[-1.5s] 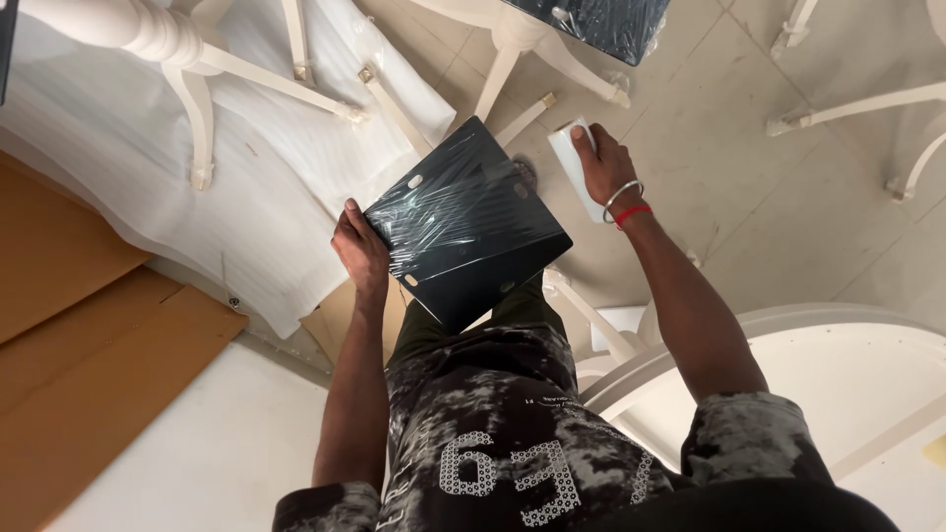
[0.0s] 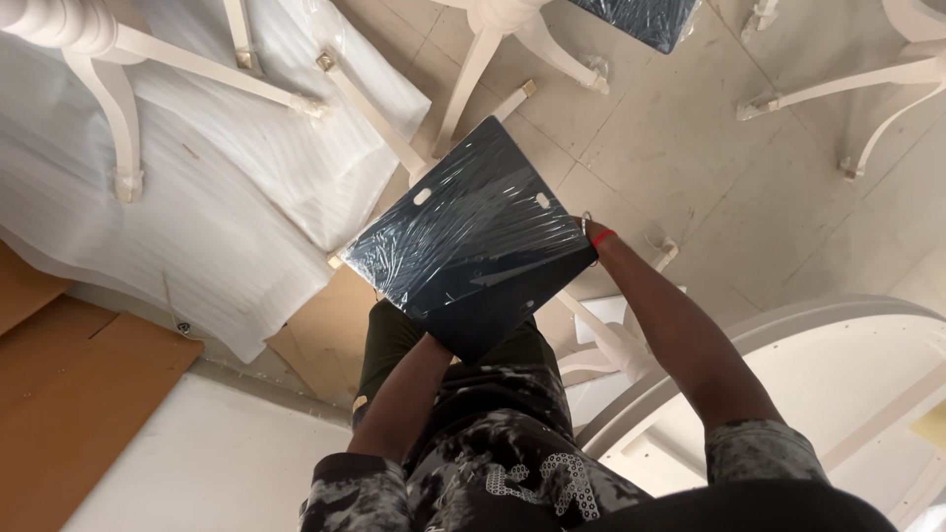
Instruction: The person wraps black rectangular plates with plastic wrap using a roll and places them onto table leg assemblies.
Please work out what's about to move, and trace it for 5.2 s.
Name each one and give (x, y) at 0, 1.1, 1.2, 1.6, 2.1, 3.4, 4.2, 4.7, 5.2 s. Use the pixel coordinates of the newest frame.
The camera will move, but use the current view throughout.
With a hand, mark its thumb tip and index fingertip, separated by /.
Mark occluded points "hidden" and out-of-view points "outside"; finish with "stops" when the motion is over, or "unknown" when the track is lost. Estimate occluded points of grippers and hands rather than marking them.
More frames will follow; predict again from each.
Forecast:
roll of plastic wrap: hidden (441, 330) (434, 337) (403, 360) (392, 388) (596, 255) (589, 257) (558, 289) (528, 317)
left hand: (472, 280)/(483, 273) (439, 325)/(434, 297) (439, 328)/(430, 304) (395, 367)/(392, 331) (389, 409)/(386, 355) (500, 330)/(462, 275) (439, 335)/(421, 315) (493, 286)/(504, 279) (473, 292)/(486, 284)
right hand: (545, 235)/(543, 229) (462, 370)/(486, 313) (452, 379)/(482, 322) (456, 418)/(465, 371) (391, 421)/(403, 358) (575, 242)/(581, 213) (572, 200)/(555, 201) (572, 256)/(557, 251) (551, 305)/(538, 291)

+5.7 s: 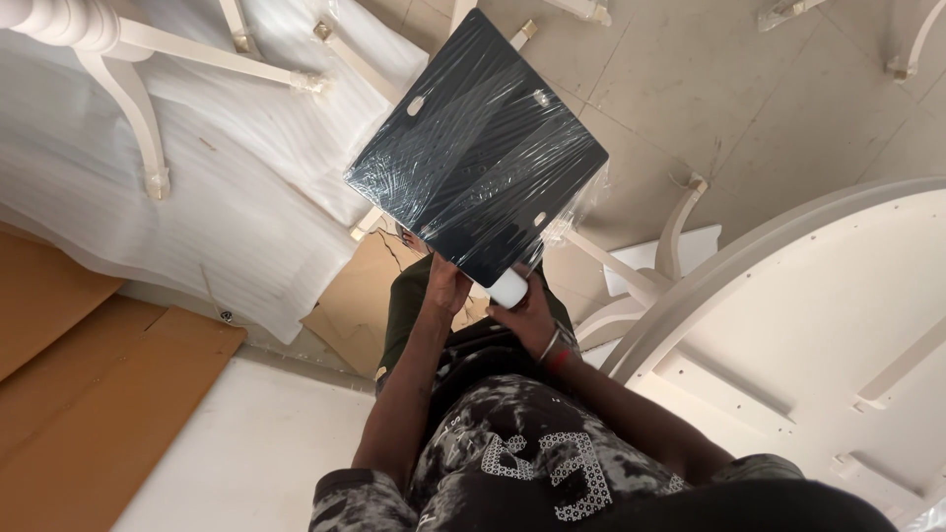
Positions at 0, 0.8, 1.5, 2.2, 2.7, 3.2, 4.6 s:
roll of plastic wrap: (504, 285) (446, 312) (547, 229) (579, 228) outside (790, 290) (749, 351)
left hand: (467, 252)/(467, 230) (443, 316)/(434, 284) (469, 222)/(462, 208) (478, 206)/(465, 192) (520, 233)/(508, 210) (539, 245)/(537, 193) (578, 268)/(596, 215)
right hand: (491, 305)/(515, 261) (467, 308)/(477, 253) (486, 216)/(487, 202) (551, 189)/(550, 180) outside (844, 256)/(835, 257) (800, 326)/(795, 322)

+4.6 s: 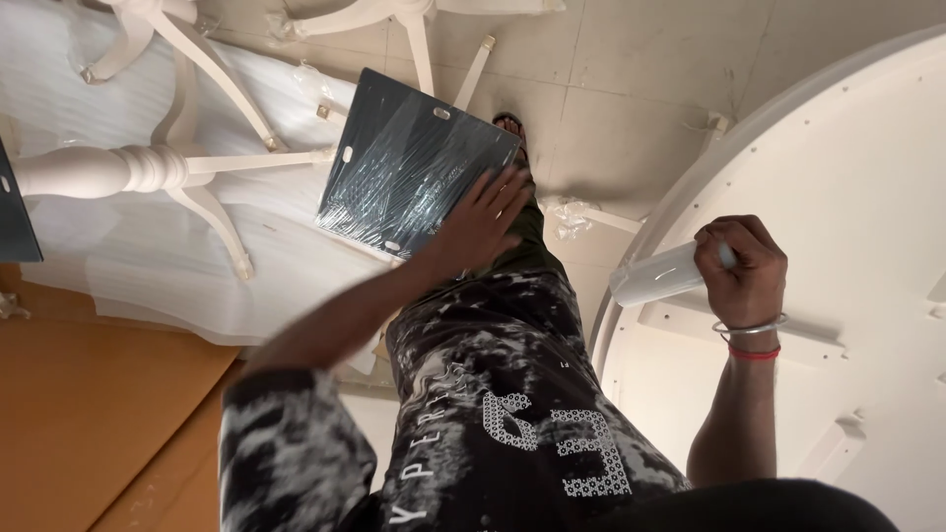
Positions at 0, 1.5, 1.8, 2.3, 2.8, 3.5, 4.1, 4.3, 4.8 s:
roll of plastic wrap: (668, 273) (493, 316) (416, 307) (313, 356) (197, 347) (99, 262) (250, 267) (244, 278) (235, 301)
left hand: (518, 242)/(520, 192) (457, 287)/(423, 231) (402, 271)/(403, 244) (290, 339)/(292, 329) (154, 339)/(170, 335) (13, 265)/(22, 255) outside outside (4, 238)/outside
right hand: (707, 237)/(701, 234) (486, 272)/(484, 268) (400, 267)/(398, 261) (276, 326)/(282, 318) (184, 347)/(173, 309) (79, 270)/(95, 251) (218, 260)/(255, 232) (217, 270)/(250, 251) (208, 289)/(241, 276)

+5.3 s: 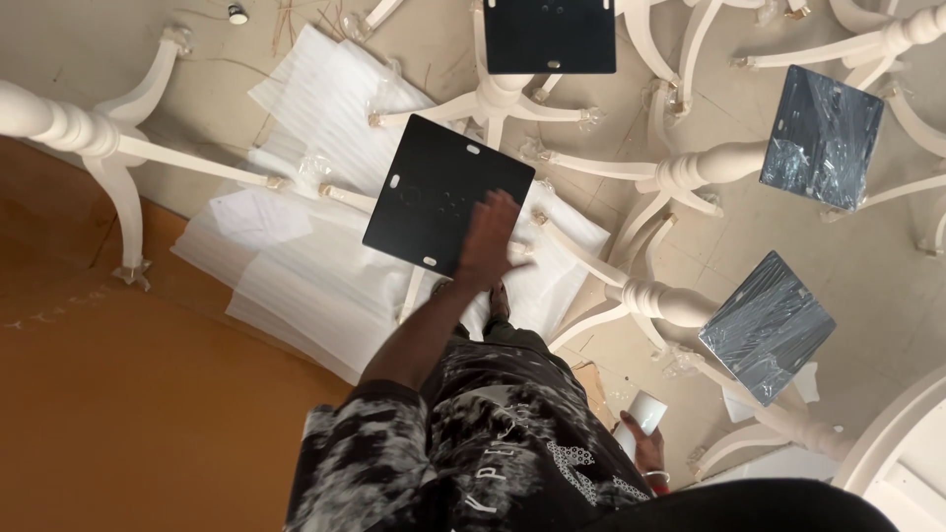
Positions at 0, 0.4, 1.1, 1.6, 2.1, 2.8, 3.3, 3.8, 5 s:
roll of plastic wrap: (637, 424) (641, 428) (635, 406) (637, 403) (645, 398) (652, 419) (648, 421) (620, 380) (503, 220)
left hand: (529, 265)/(504, 216) (468, 215)/(434, 169) (463, 245)/(418, 194) (458, 250)/(414, 201) (483, 252)/(420, 208) (495, 262)/(449, 206) (520, 221)/(481, 170) (542, 268)/(539, 264) (464, 181)/(459, 188)
right hand: (620, 404)/(630, 399) (626, 405)/(633, 403) (619, 386)/(629, 378) (620, 382)/(627, 376) (627, 381)/(638, 373) (636, 396)/(650, 385) (634, 403)/(644, 397) (604, 368)/(620, 349) (518, 216)/(499, 192)

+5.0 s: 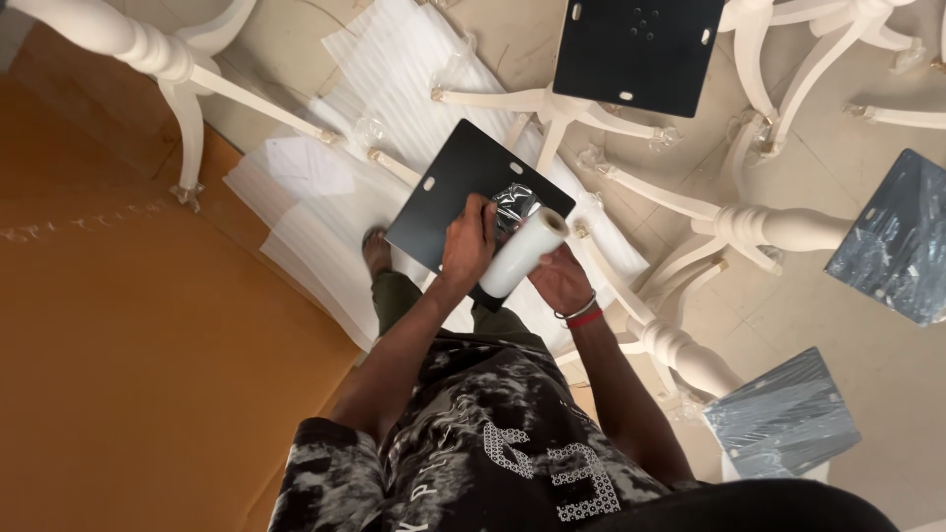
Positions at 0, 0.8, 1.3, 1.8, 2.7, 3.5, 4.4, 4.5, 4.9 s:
roll of plastic wrap: (523, 253) (500, 207) (484, 177) (491, 170) (521, 181) (542, 196) (597, 226) (597, 226) (577, 206)
left hand: (493, 205)/(486, 209) (435, 113)/(432, 119) (423, 108)/(422, 121) (406, 89)/(407, 99) (419, 101)/(425, 110) (468, 114)/(485, 137) (476, 112)/(484, 133) (473, 113)/(481, 136) (465, 112)/(490, 150)
right hand: (539, 256)/(527, 222) (495, 199)/(515, 183) (476, 183)/(504, 154) (487, 173)/(496, 154) (507, 182)/(530, 164) (518, 194)/(547, 172) (613, 208)/(613, 214) (609, 207)/(614, 216) (595, 206)/(585, 203)

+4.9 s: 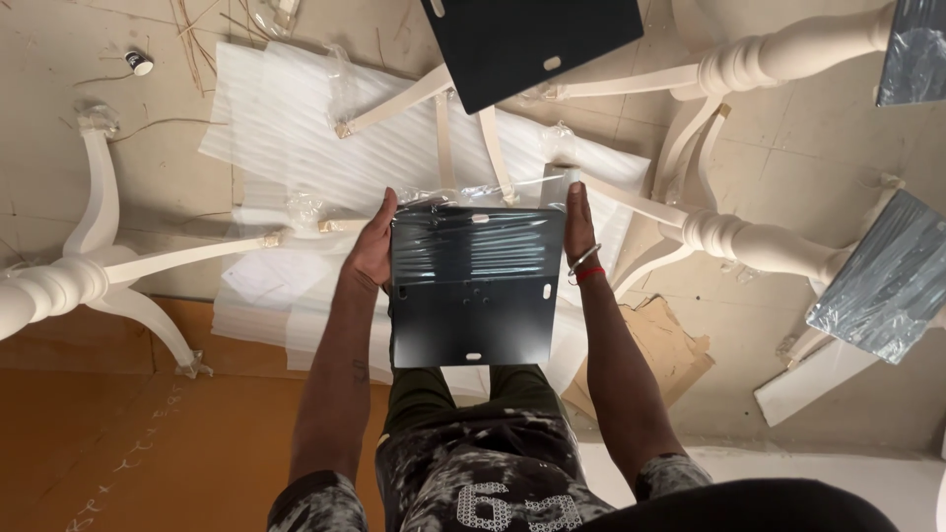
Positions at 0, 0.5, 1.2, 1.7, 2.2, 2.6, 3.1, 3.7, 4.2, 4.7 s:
roll of plastic wrap: (556, 192) (544, 188) (521, 184) (508, 180) (468, 177) (423, 190) (389, 198) (320, 236) (346, 279) (393, 284)
left hand: (384, 189)/(434, 203) (434, 186)/(482, 191) (461, 192)/(497, 185) (472, 199)/(499, 185) (462, 168)/(484, 177) (435, 189)/(441, 178) (404, 196)/(406, 177) (330, 234)/(338, 201) (367, 280)/(351, 227) (416, 281)/(376, 243)
right hand: (577, 186)/(561, 179) (578, 192)/(551, 187) (528, 225)/(542, 196) (387, 272)/(386, 259) (393, 272)/(390, 260) (390, 270)/(390, 260) (388, 271)/(389, 261) (389, 271)/(390, 263) (402, 237)/(399, 221) (490, 200)/(510, 221)

